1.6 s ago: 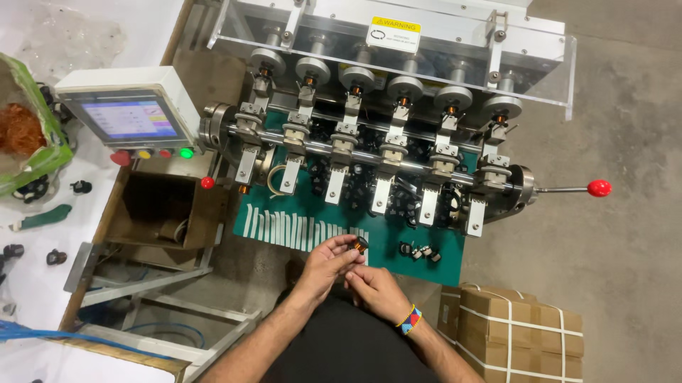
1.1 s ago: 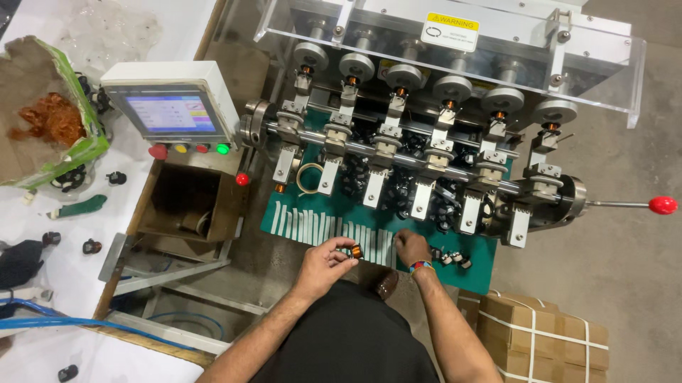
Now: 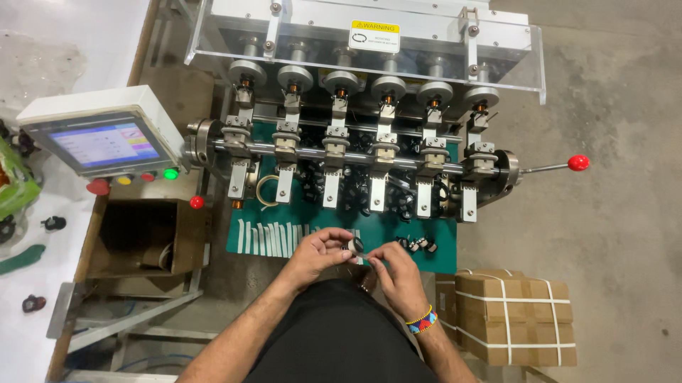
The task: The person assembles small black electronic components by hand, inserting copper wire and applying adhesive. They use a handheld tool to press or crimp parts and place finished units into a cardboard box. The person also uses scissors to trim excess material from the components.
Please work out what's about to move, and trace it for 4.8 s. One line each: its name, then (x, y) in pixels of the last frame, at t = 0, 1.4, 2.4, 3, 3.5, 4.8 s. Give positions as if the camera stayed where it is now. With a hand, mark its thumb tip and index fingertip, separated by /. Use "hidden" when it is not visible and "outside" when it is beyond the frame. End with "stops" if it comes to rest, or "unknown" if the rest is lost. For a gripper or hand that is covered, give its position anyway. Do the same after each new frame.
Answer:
black bobbin with copper winding: (354, 245) (398, 243) hidden hidden hidden hidden
black bobbin with copper winding: (238, 203) (229, 197) (208, 235) (323, 241) (382, 238) (319, 234)
white tape strip: (358, 240) (358, 240) (358, 240) (358, 240) hidden (350, 263)
left hand: (345, 253)/(350, 237) (252, 189)/(235, 178) (204, 248)/(201, 228) (323, 243)/(332, 231) (374, 248)/(373, 232) (327, 247)/(333, 228)
right hand: (373, 259)/(372, 258) (380, 247)/(386, 246) (235, 222)/(234, 248) (348, 249)/(345, 257) (373, 269)/(373, 284) (342, 253)/(347, 244)

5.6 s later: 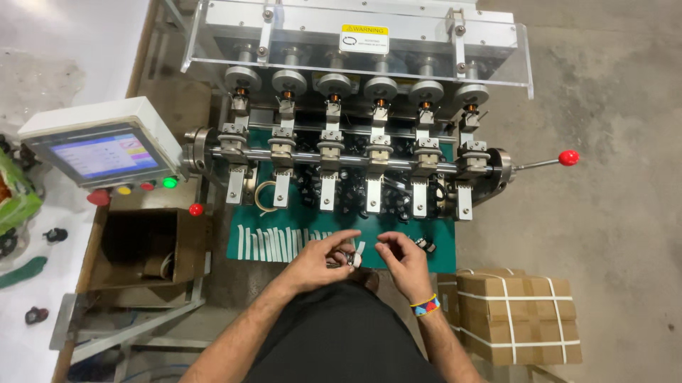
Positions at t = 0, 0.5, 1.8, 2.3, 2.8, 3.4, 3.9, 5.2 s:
black bobbin with copper winding: (347, 259) (394, 267) hidden hidden hidden hidden hidden hidden
white tape strip: (358, 254) (381, 268) hidden hidden hidden hidden hidden hidden
handful of empty black bobbins: hidden hidden hidden hidden (295, 225) (345, 241) (390, 253) (342, 244)
left hand: (347, 268)/(357, 235) (399, 276)/(397, 259) (325, 198)/(311, 168) (310, 187)/(307, 178) (299, 197)/(319, 205) (353, 233)/(361, 224) (398, 233)/(398, 240) (349, 224)/(350, 229)
right hand: (377, 244)/(379, 237) (410, 267)/(407, 259) (362, 274)/(369, 273) (359, 279)/(362, 279) (340, 241)/(343, 240) (358, 231)/(353, 236) (399, 251)/(399, 236) (465, 226)/(452, 225)

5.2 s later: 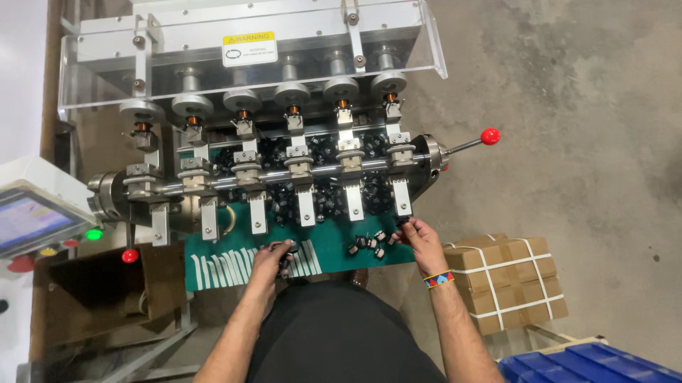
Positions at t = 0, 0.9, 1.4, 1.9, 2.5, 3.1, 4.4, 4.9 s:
handful of empty black bobbins: (287, 259) (332, 274) (310, 273) (290, 276) (276, 281) (242, 282) (195, 300) (189, 279)
empty black bobbin: hidden hidden hidden (306, 253) (313, 230) stops
empty black bobbin: hidden hidden hidden hidden hidden hidden (224, 255) (210, 244)
left hand: (290, 237)/(294, 241) (342, 263)/(327, 252) (311, 250)/(318, 242) (293, 246)/(302, 247) (277, 251)/(291, 264) (247, 250)/(261, 255) (195, 254)/(213, 263) (195, 277)/(195, 255)
right hand: (406, 217)/(396, 218) (359, 227)/(356, 223) (355, 228)/(351, 227) (307, 255)/(305, 247) (311, 225)/(309, 226) (262, 247)/(261, 240) (214, 260)/(219, 254) (204, 238)/(202, 242)

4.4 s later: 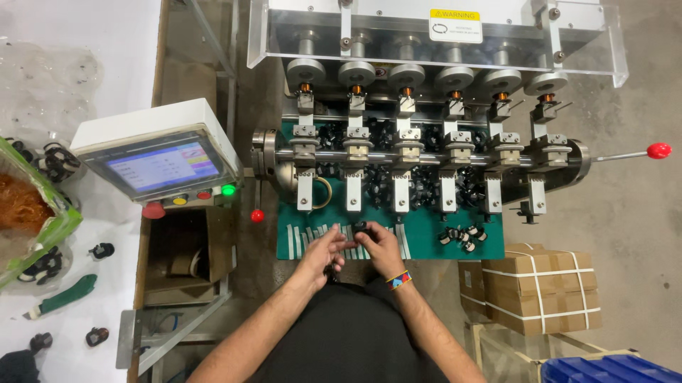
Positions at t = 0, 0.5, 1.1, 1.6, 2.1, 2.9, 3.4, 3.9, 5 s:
handful of empty black bobbins: (331, 268) (322, 248) hidden hidden hidden hidden hidden hidden hidden
empty black bobbin: (360, 229) (353, 216) (353, 215) (353, 215) (353, 215) (353, 215) (353, 215) (353, 215) hidden
empty black bobbin: hidden hidden (310, 239) (304, 218) (305, 218) (307, 213) (307, 213) (307, 213) hidden
bunch of taped black coils: (462, 236) (462, 236) (462, 236) (462, 236) (462, 236) (466, 236) (457, 234) (453, 230) outside
left hand: (336, 224)/(347, 235) (331, 246)/(325, 225) (311, 250)/(300, 219) (295, 237)/(288, 225) (300, 239)/(294, 232) (336, 290)/(325, 294) (355, 306)/(344, 312) (362, 339)/(352, 345) outside
right hand: (353, 232)/(353, 226) (354, 209)/(339, 212) (309, 236)/(305, 232) (309, 216)/(303, 219) (309, 213)/(299, 217) (452, 236)/(470, 211) (460, 245)/(459, 222) (456, 241)/(453, 222) outside

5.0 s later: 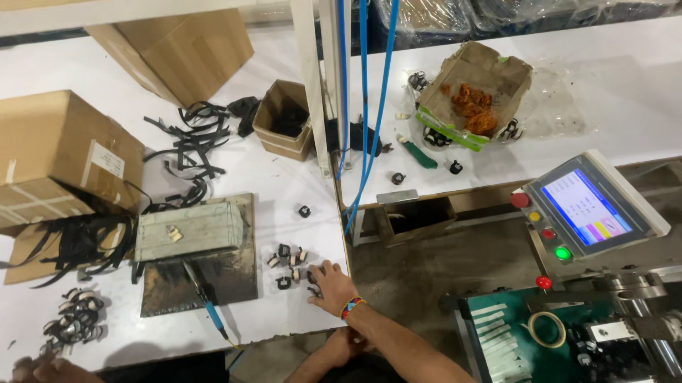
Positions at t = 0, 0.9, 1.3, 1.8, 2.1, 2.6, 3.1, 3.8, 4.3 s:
bunch of taped black coils: (317, 280) (287, 255) stops
black bobbin with copper winding: (397, 178) (391, 175) (394, 197) (391, 204) (391, 208) (390, 207) stops
green-handled cutting tool: (418, 152) (418, 152) (418, 152) (409, 153) (426, 204) (421, 249) (400, 225) (393, 223) (392, 223)
left hand: (380, 344)/(380, 333) (412, 179)/(420, 164) (417, 195)/(416, 180) (400, 198)/(404, 187) (399, 201)/(401, 193) stops
right hand: (309, 301)/(311, 266) (462, 320)/(464, 312) (453, 244)/(455, 233) (415, 153)/(416, 134) (433, 189)/(436, 184) (430, 229)/(424, 223) (412, 210)/(415, 207) (408, 211)/(412, 213) (412, 216)/(413, 213)

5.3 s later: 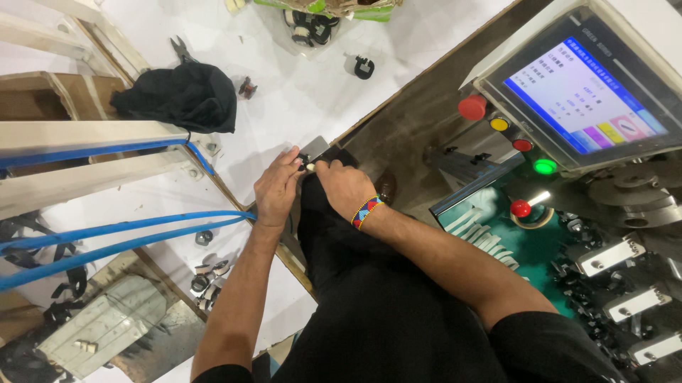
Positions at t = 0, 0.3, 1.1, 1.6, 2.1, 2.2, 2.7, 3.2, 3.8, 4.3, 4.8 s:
black bobbin with copper winding: (302, 161) (302, 161) (300, 162) (300, 161) (302, 163) (302, 163) (302, 161) (303, 162) (295, 149) (307, 129) outside
green-handled cutting tool: (318, 171) (321, 173) (317, 174) (315, 172) (319, 175) (320, 174) (334, 186) (318, 172) (399, 198) (422, 185) outside
left hand: (299, 168)/(297, 165) (299, 168)/(297, 165) (299, 167)/(294, 165) (297, 169)/(295, 165) (297, 168)/(298, 164) (297, 168)/(297, 164) (298, 167)/(296, 164) (295, 168)/(296, 164) (293, 159)/(282, 140) (299, 147)/(311, 127) (287, 16)/outside
right hand: (332, 178)/(331, 175) (334, 180)/(332, 175) (316, 177)/(325, 176) (328, 179)/(326, 174) (330, 181)/(330, 177) (330, 181)/(331, 178) (334, 190)/(344, 188) (327, 177)/(328, 174) (392, 194)/(401, 191) (409, 174)/(410, 163) (330, 6)/outside

